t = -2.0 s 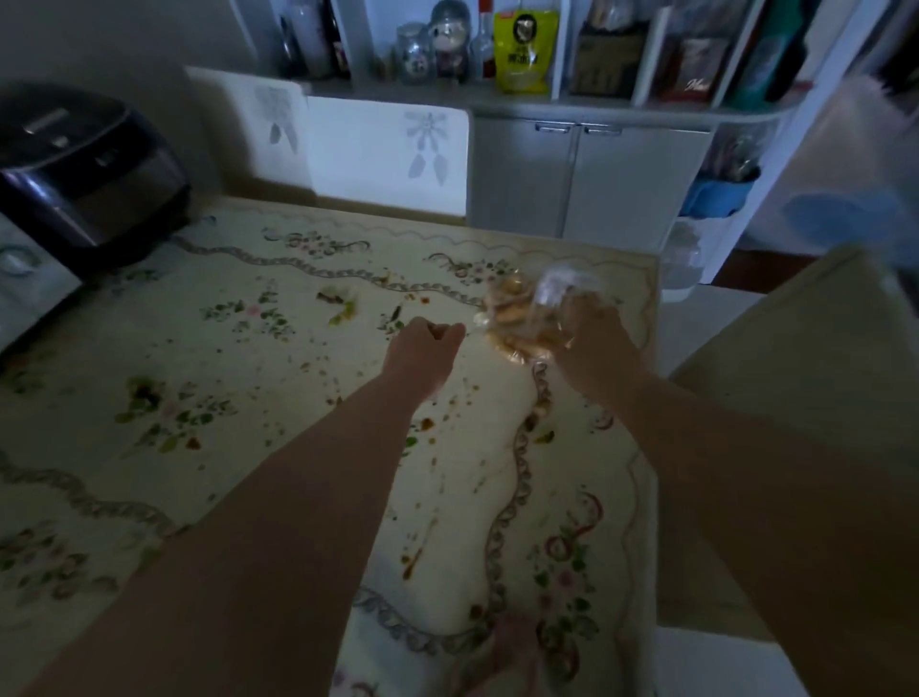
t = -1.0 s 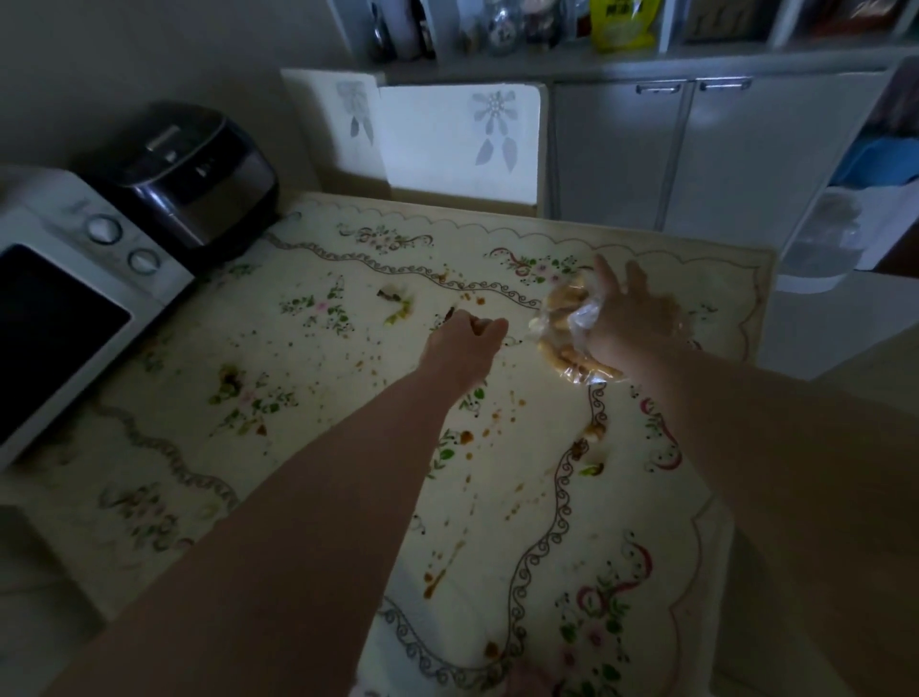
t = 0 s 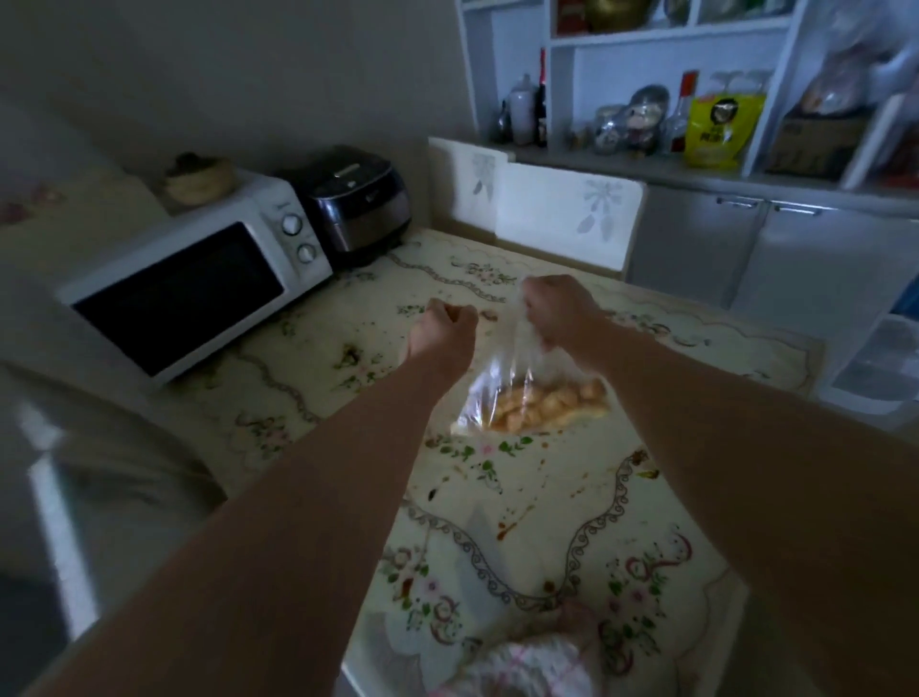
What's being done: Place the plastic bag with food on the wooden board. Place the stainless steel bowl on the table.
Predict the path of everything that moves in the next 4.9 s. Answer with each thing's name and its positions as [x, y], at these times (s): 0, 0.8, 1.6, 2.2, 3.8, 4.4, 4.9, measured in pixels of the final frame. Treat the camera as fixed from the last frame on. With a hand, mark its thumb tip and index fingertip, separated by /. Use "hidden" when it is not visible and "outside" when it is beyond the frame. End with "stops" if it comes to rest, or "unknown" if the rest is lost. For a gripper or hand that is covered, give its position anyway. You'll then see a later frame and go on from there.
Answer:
clear plastic bag with food: [528, 382] outside hidden hidden hidden hidden hidden
left hand: [465, 305]/[455, 316] outside unknown
right hand: [531, 288]/[521, 313] outside unknown

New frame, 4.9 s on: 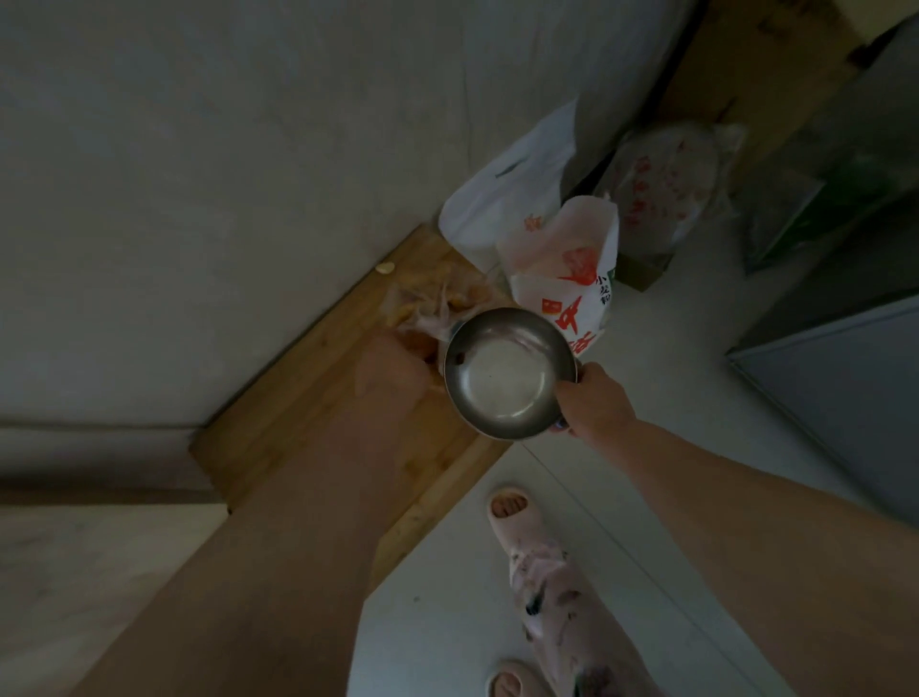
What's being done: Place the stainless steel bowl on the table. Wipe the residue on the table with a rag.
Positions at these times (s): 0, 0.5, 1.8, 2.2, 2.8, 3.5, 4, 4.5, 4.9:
stainless steel bowl with blue outside: [510, 372] [529, 382] hidden hidden hidden hidden hidden hidden hidden
left hand: [406, 316]/[419, 345] [420, 378]/[441, 380] unknown
right hand: [557, 384]/[563, 377] [587, 415]/[591, 404] unknown

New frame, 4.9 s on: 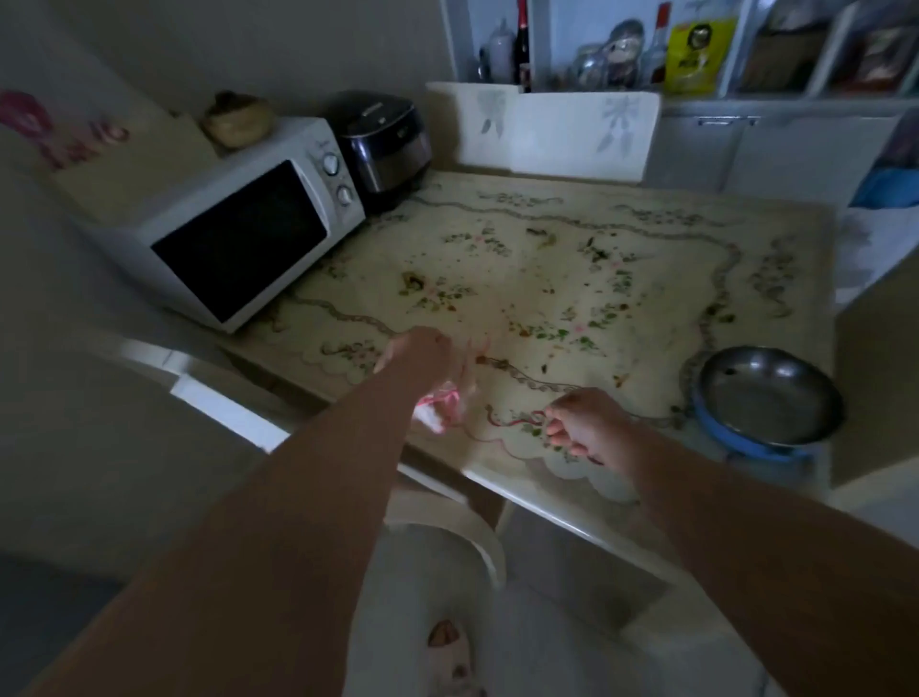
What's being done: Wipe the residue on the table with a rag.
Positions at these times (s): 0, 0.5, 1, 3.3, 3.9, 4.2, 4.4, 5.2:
pink and white rag: [445, 395] [295, 355] [310, 320] [358, 334] [459, 339] [381, 336] [355, 315] [405, 244]
left hand: [440, 336]/[445, 352] [290, 321]/[299, 321] [326, 336]/[319, 334] [361, 339]/[358, 323] [454, 342]/[462, 320] [381, 349]/[383, 321] [361, 326]/[350, 301] [411, 253]/[411, 242]
right hand: [551, 411]/[546, 423] [400, 354]/[395, 364] [377, 348]/[370, 348] [486, 340]/[488, 330] [511, 337]/[502, 319] [440, 335]/[432, 327] [415, 328]/[417, 318] [404, 322]/[418, 294]

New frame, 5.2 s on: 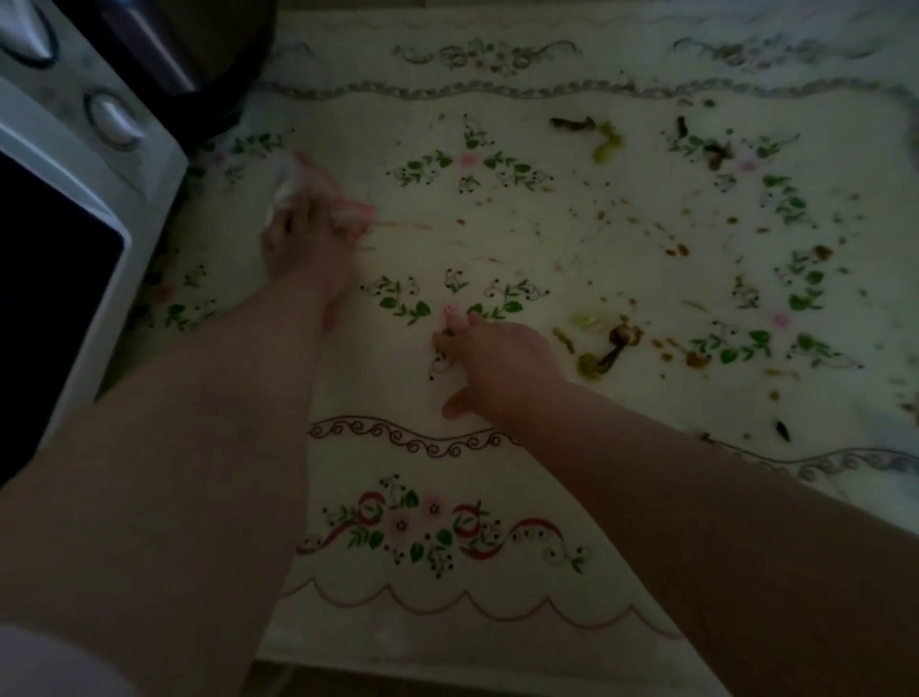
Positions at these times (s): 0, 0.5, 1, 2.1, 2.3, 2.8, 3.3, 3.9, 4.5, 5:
pink and white rag: [324, 208] [268, 257] [328, 176] [655, 336] [562, 321] [506, 427] [767, 369] [475, 461] [690, 450] [653, 517]
left hand: [347, 225]/[327, 195] [293, 276]/[250, 243] [348, 188]/[345, 170] [684, 355]/[665, 342] [563, 304]/[545, 287] [586, 495]/[491, 401] [766, 415]/[747, 339] [494, 459]/[434, 429] [707, 502]/[650, 435] [688, 551]/[619, 481]
right hand: [443, 407]/[430, 327] [423, 366]/[422, 323] [418, 371]/[417, 299] [793, 397]/[741, 352] [831, 431]/[796, 393] [827, 427]/[782, 398] outside/[904, 381] [832, 499]/[779, 449] outside/[854, 456] outside

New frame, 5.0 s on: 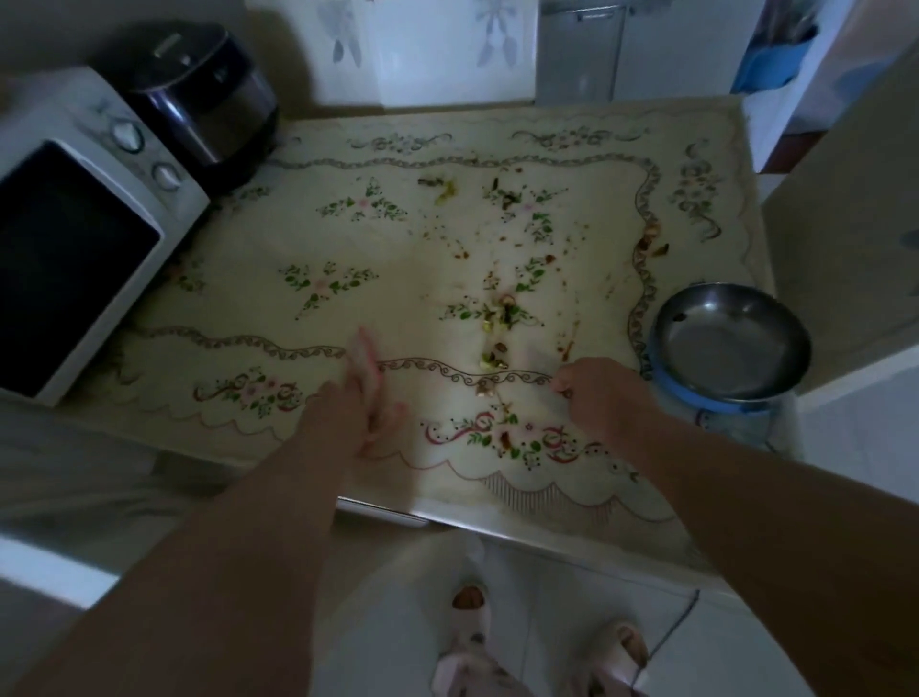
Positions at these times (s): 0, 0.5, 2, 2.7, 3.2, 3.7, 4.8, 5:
pink and white rag: [370, 388] [497, 399] [342, 242] [486, 244] [490, 304] [437, 327] [469, 382] [473, 371]
left hand: [383, 407]/[358, 368] [537, 428]/[489, 393] [346, 242]/[322, 244] [479, 245]/[481, 232] [493, 265]/[503, 274] [443, 351]/[410, 317] [476, 363]/[438, 355] [464, 362]/[435, 338]
right hand: [576, 390]/[551, 376] [598, 397]/[588, 395] [503, 270]/[477, 245] [544, 288]/[519, 262] [570, 326]/[545, 299] [582, 346]/[566, 333] [626, 331]/[594, 314] [621, 324]/[590, 301]

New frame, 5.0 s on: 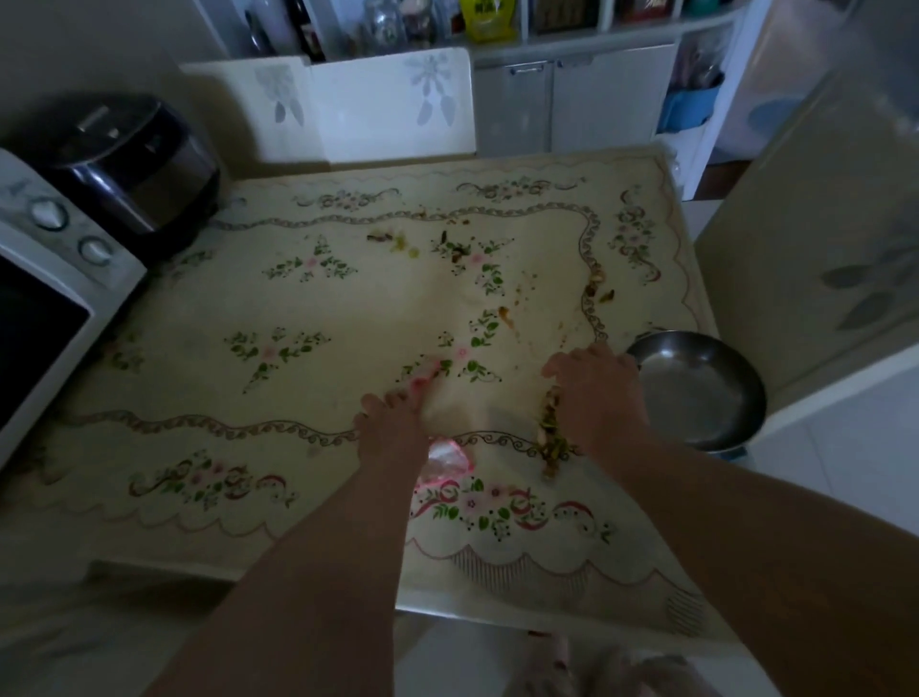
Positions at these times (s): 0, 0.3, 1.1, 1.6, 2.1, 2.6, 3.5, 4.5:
stainless steel bowl with blue outside: [694, 392] [694, 392] [683, 398] [663, 434] [666, 428] [661, 415] [610, 381] [632, 420]
pink and white rag: [434, 435] [451, 387] [586, 341] [581, 430] [475, 456] [548, 468] [511, 433] [452, 492]
left hand: [424, 427]/[391, 404] [439, 363]/[419, 344] [563, 336]/[584, 325] [576, 422]/[579, 419] [499, 491]/[453, 404] [511, 415]/[522, 402] [533, 382]/[505, 397] [456, 511]/[411, 463]
right hand: [575, 382]/[543, 359] [611, 359]/[585, 337] [705, 368]/[719, 330] [741, 416]/[739, 404] [751, 420]/[753, 412] [742, 421]/[741, 410] [676, 380]/[671, 366] [721, 434]/[703, 417]

